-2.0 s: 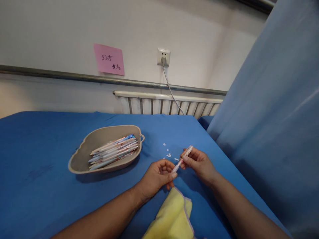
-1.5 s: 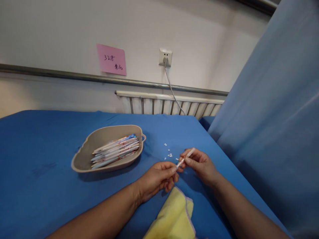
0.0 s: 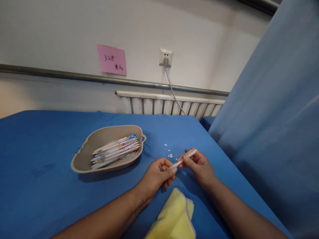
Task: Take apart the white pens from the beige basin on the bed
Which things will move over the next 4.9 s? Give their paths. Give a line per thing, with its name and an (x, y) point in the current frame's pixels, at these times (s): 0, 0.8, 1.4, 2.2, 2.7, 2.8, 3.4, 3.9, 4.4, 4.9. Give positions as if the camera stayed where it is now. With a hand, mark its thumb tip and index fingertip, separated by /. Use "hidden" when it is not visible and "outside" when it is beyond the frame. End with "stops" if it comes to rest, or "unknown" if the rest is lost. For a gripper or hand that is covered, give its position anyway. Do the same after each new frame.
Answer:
white pen with orange print: (182, 160) (183, 159) (183, 159) (184, 163) (183, 163) (183, 163) (178, 159) (178, 153) (181, 157) (181, 162)
left hand: (180, 168)/(173, 171) (173, 158)/(176, 174) (176, 163)/(174, 167) (174, 165)/(176, 174) (176, 168)/(175, 174) (176, 168)/(174, 174) (171, 160)/(169, 166) (169, 158)/(166, 163) (179, 168)/(177, 166) (179, 171)/(176, 171)
right hand: (184, 157)/(183, 158) (187, 155)/(185, 156) (188, 155)/(186, 157) (185, 160)/(184, 161) (184, 160)/(182, 161) (185, 160)/(182, 161) (193, 148)/(186, 152) (195, 144)/(191, 145) (192, 149)/(190, 146) (188, 158)/(187, 157)

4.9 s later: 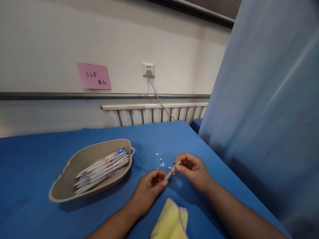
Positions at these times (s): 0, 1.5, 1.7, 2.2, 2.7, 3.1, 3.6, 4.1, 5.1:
white pen with orange print: (171, 172) (163, 173) (161, 170) (161, 168) (163, 172) (166, 173) stops
left hand: (170, 182)/(168, 181) (166, 174)/(166, 175) (164, 171)/(163, 175) (163, 170)/(162, 174) (166, 174)/(165, 173) (169, 177)/(168, 174) stops
right hand: (176, 167)/(176, 166) (181, 161)/(179, 160) (180, 161)/(178, 158) (192, 158)/(194, 160) (189, 166)/(189, 167) (184, 166)/(182, 168) (176, 166)/(178, 165) (177, 168)/(175, 171) (178, 169)/(177, 170)

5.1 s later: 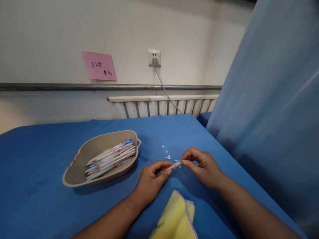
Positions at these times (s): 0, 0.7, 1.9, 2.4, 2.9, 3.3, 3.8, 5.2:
white pen with orange print: (173, 167) (175, 165) (169, 162) (170, 163) (173, 164) (173, 164) (173, 166) (164, 174)
small brown pen part: (187, 153) (187, 153) (187, 153) (187, 154) (179, 155) (180, 156) (180, 156) hidden
right hand: (184, 162)/(183, 163) (183, 158)/(183, 158) (189, 161)/(191, 164) (187, 155)/(186, 153) (182, 156)/(182, 152) (182, 156)/(182, 151) (181, 158)/(182, 154) (181, 161)/(177, 153)

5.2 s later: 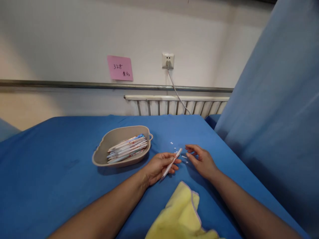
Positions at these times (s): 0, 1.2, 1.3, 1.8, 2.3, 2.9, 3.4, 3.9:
white pen with orange print: (171, 164) (182, 155) (184, 153) (185, 154) (186, 153) (189, 156) (188, 157) (187, 158)
left hand: (177, 159)/(178, 157) (175, 157)/(173, 159) (175, 157)/(174, 160) (176, 160)/(176, 160) (178, 160)/(176, 158) (134, 145)/(134, 147) (117, 159)/(118, 157) (118, 154)/(124, 150)
right hand: (187, 155)/(184, 148) (194, 145)/(192, 146) (197, 143)/(192, 143) (194, 145)/(190, 142) (189, 150)/(188, 149) (188, 153)/(187, 154) (186, 155)/(185, 158) (185, 156)/(185, 158)

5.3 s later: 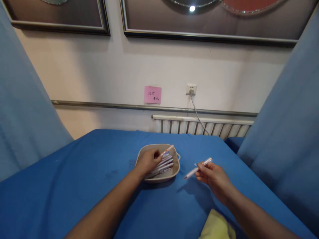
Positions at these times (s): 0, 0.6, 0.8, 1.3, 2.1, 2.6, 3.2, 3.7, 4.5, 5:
white pen with red print: (163, 153) (160, 149) (175, 162) (202, 174) (198, 177) (196, 177) (200, 176) (200, 179) stops
left hand: (162, 156)/(160, 159) (158, 155)/(157, 158) (174, 167)/(171, 170) (199, 180)/(194, 177) (193, 182)/(189, 183) (193, 184)/(188, 179) (192, 180)/(188, 188) (197, 187)/(194, 187) (192, 179)/(194, 190) (199, 188)/(196, 191)
right hand: (197, 164)/(198, 166) (160, 155)/(162, 154) (173, 160)/(174, 158) (204, 169)/(200, 172) (199, 175)/(197, 176) (202, 173)/(199, 174) (202, 173)/(198, 175) stops

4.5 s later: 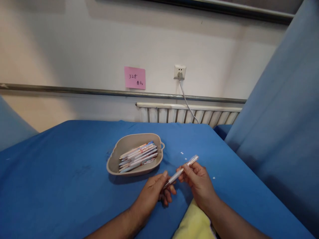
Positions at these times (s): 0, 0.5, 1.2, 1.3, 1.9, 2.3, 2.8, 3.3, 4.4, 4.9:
white pen with red print: (180, 172) (183, 172) (182, 171) (182, 171) (184, 173) (184, 175) (180, 178) (181, 180) (178, 180) (182, 176)
left hand: (171, 173)/(175, 184) (179, 182)/(177, 185) (177, 181)/(174, 180) (179, 183)/(175, 182) (181, 188)/(179, 187) (182, 190)/(177, 187) (177, 180)/(178, 191) (177, 190)/(183, 190) (176, 180)/(174, 174) (176, 179)/(175, 190)
right hand: (184, 165)/(181, 169) (183, 167)/(180, 170) (183, 167)/(180, 169) (183, 168)/(181, 170) (189, 167)/(184, 160) (183, 167)/(186, 170) (185, 167)/(186, 172) (188, 164)/(187, 169) (180, 174)/(178, 178) (184, 171)/(182, 174)

